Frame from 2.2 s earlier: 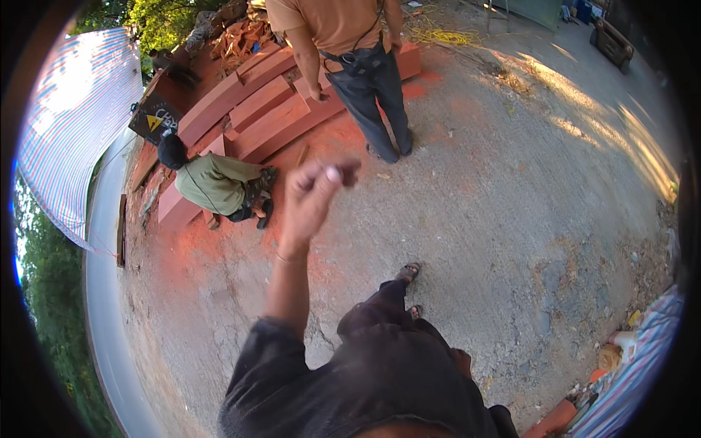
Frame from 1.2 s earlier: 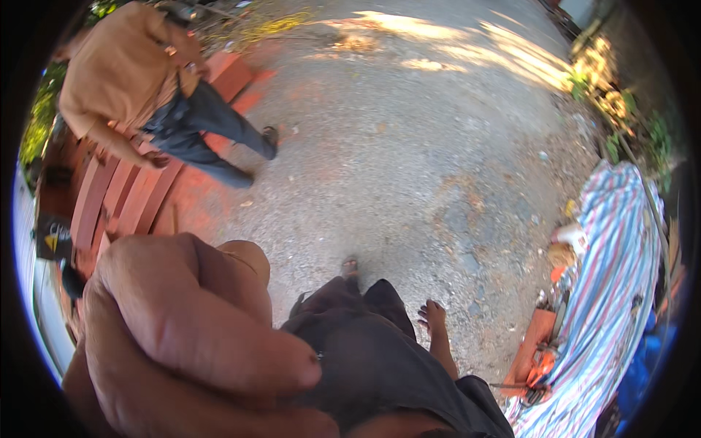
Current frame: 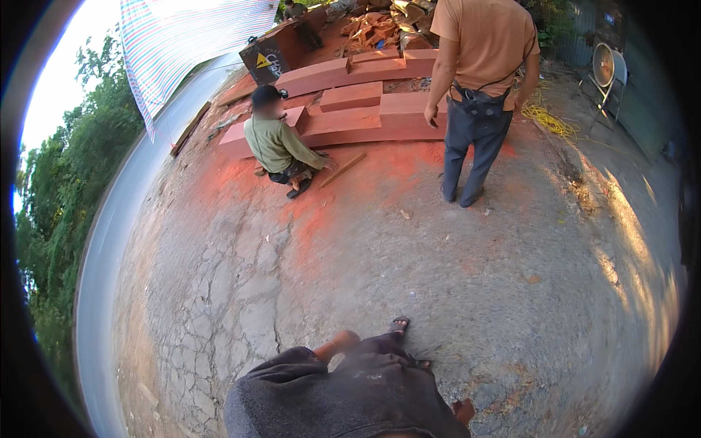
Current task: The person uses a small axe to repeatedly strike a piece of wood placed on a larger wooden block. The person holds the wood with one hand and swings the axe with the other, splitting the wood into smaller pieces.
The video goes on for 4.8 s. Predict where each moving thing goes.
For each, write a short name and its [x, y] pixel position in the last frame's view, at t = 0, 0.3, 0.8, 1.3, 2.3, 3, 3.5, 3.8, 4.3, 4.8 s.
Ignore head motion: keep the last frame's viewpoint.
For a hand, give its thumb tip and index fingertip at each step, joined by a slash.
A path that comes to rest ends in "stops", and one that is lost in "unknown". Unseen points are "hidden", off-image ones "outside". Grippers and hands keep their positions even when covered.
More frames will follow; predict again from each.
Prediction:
left hand: [355, 347]/[354, 343] [359, 329]/[358, 334] [357, 320]/[356, 325] [346, 318]/[347, 323] [352, 337]/[353, 342] [291, 320]/[295, 324] [282, 296]/[285, 299] [268, 293]/[272, 300] [245, 272]/[250, 277] [209, 270]/[214, 275]
right hand: [470, 397]/[463, 398] [456, 378]/[453, 383] [446, 379]/[452, 381] [453, 361]/[451, 367] [466, 352]/[465, 356] [395, 287]/[400, 288] [364, 264]/[369, 270] [322, 218]/[330, 222] [301, 225]/[309, 228] [262, 213]/[269, 217]

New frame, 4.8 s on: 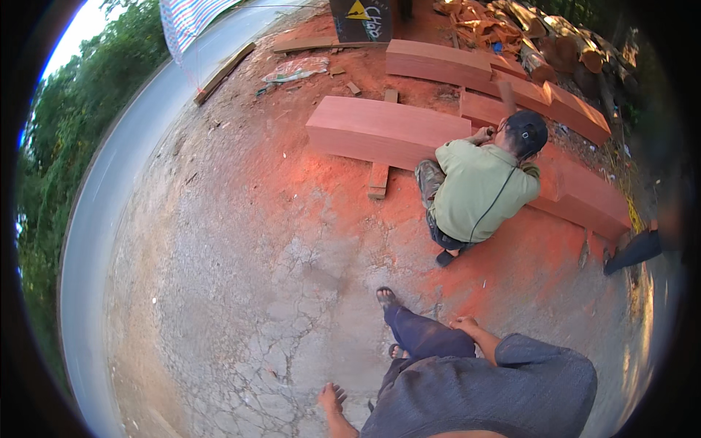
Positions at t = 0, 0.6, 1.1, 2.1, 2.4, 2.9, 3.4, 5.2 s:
left hand: [328, 385]/[329, 385] [301, 312]/[303, 317] [255, 265]/[260, 271] [240, 161]/[243, 166] [242, 139]/[245, 143] [256, 104]/[257, 108] [289, 74]/[288, 78] outside
right hand: [448, 325]/[450, 326] [397, 274]/[402, 273] [335, 218]/[344, 224] [298, 115]/[300, 120] [306, 122]/[307, 126] [301, 127]/[303, 130] [331, 80]/[332, 84] outside

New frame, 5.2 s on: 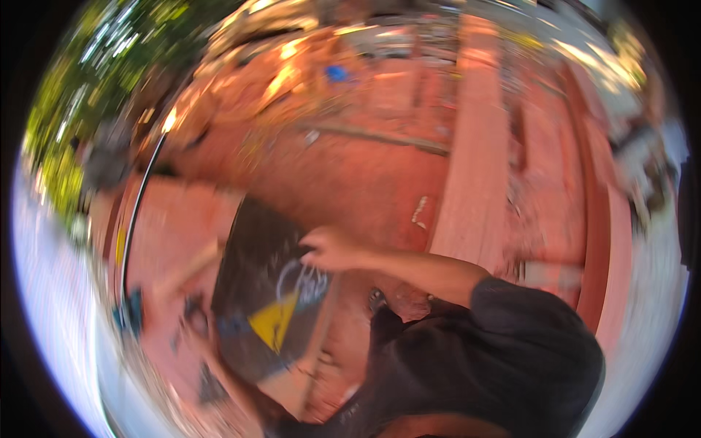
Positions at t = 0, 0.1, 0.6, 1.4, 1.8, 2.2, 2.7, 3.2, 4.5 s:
wooden stick used as a mallet: [188, 270] [188, 270] [181, 281] [270, 229] [431, 237] [455, 273] [450, 239] [448, 194] [454, 124]
chisel with black-wrapped handle: [197, 320] [197, 320] [182, 297] [195, 304] [244, 226] [351, 149] [367, 85] [385, 78] [430, 30]
left hand: [208, 309]/[178, 313] [210, 309]/[181, 304] [205, 310]/[187, 309] [212, 320]/[198, 321] [252, 267]/[242, 268] [347, 188]/[343, 196] [370, 117]/[361, 124] [384, 107]/[373, 114] [407, 55]/[401, 54]
right hand: [309, 260]/[305, 242] [243, 263]/[240, 246] [209, 279]/[202, 266] [294, 257]/[303, 239] [425, 262]/[435, 259] [445, 292]/[454, 298] [435, 246]/[441, 258] [433, 204]/[438, 216] [452, 119]/[447, 123]

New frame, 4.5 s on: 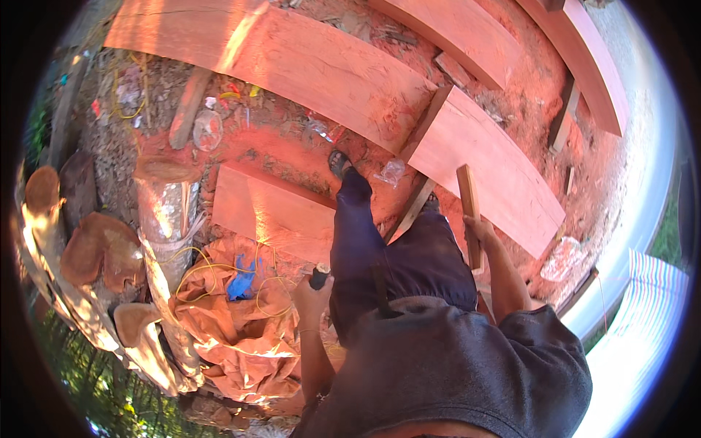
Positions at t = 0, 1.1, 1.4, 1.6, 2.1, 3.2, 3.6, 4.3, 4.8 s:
wooden stick used as a mallet: [471, 216] [461, 202] [430, 196] [386, 162] [346, 17] outside hidden hidden outside
chisel with black-wrapped handle: [318, 278] [311, 220] [225, 150] [197, 115] [205, 69] outside outside hidden outside
left hand: [330, 277]/[320, 281] [321, 221]/[305, 214] [239, 147]/[227, 145] [208, 111]/[196, 107] [212, 69]/[207, 67] outside outside unknown
right hand: [464, 217]/[465, 225] [454, 203]/[460, 211] [419, 200]/[424, 212] [379, 172]/[391, 182] [341, 23]/[353, 39] outside unknown

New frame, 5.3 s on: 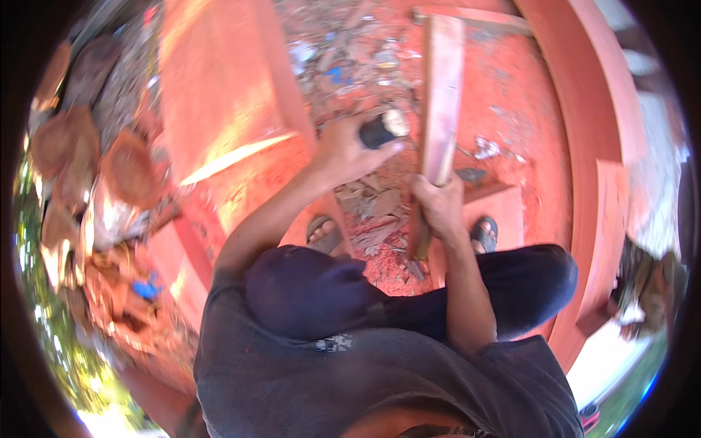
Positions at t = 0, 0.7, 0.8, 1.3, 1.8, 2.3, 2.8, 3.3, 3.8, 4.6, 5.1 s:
wooden stick used as a mallet: [437, 142] [459, 187] [463, 205] [449, 214] [434, 185] [433, 185] [458, 174] [456, 179] [463, 178] [486, 182] [512, 176]
chisel with black-wrapped handle: [372, 132] [359, 165] [363, 161] [364, 144] [356, 144] [354, 152] [351, 149] [358, 142] [362, 130] [360, 127] [359, 123]
left hand: [398, 143]/[388, 119] [404, 162]/[392, 150] [405, 157]/[398, 146] [397, 144]/[388, 128] [394, 148]/[380, 128] [397, 153]/[383, 138] [380, 149]/[371, 132] [402, 145]/[390, 132] [404, 127]/[398, 119] [398, 118]/[393, 102] [396, 115]/[393, 99]
right hand: [408, 175]/[414, 180] [441, 209]/[440, 203] [443, 220]/[444, 214] [439, 221]/[432, 213] [416, 192]/[425, 189] [413, 197]/[428, 192] [425, 190]/[437, 185] [439, 190]/[441, 196] [450, 185]/[451, 191] [475, 183]/[476, 189] [516, 154]/[508, 152]

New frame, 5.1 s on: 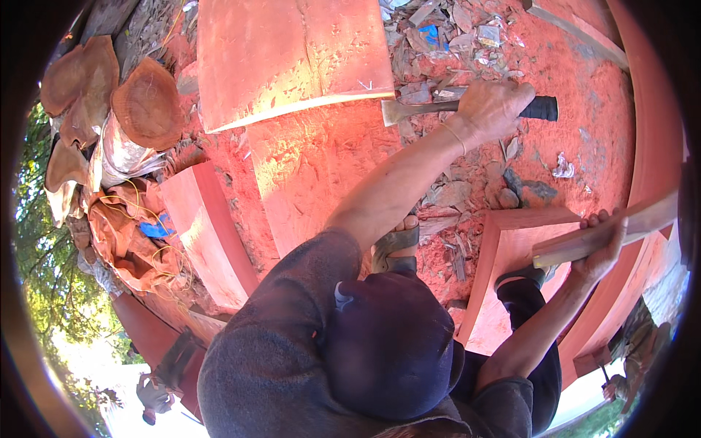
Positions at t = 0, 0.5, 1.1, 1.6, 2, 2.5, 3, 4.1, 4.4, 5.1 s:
wooden stick used as a mallet: [606, 233] [605, 200] [622, 265] [611, 197] [604, 238] [596, 236] [605, 201] [604, 216] [605, 200] [613, 257]
chisel with black-wrapped handle: [471, 107] [457, 126] [475, 107] [462, 122] [472, 116] [472, 117] [468, 113] [460, 111] [454, 111] [465, 140]
left hand: [516, 114]/[522, 96] [502, 136]/[505, 125] [519, 114]/[520, 101] [505, 127]/[505, 112] [515, 130]/[515, 114] [515, 131]/[516, 117] [509, 123]/[510, 110] [502, 120]/[504, 106] [498, 122]/[499, 100] [510, 161]/[509, 148]
right hand: [619, 217]/[609, 205] [600, 200]/[589, 187] [661, 262]/[656, 231] [596, 203]/[593, 185] [634, 220]/[629, 197] [610, 213]/[603, 195] [582, 191]/[584, 178] [597, 191]/[588, 180] [590, 201]/[584, 190] [612, 260]/[619, 214]

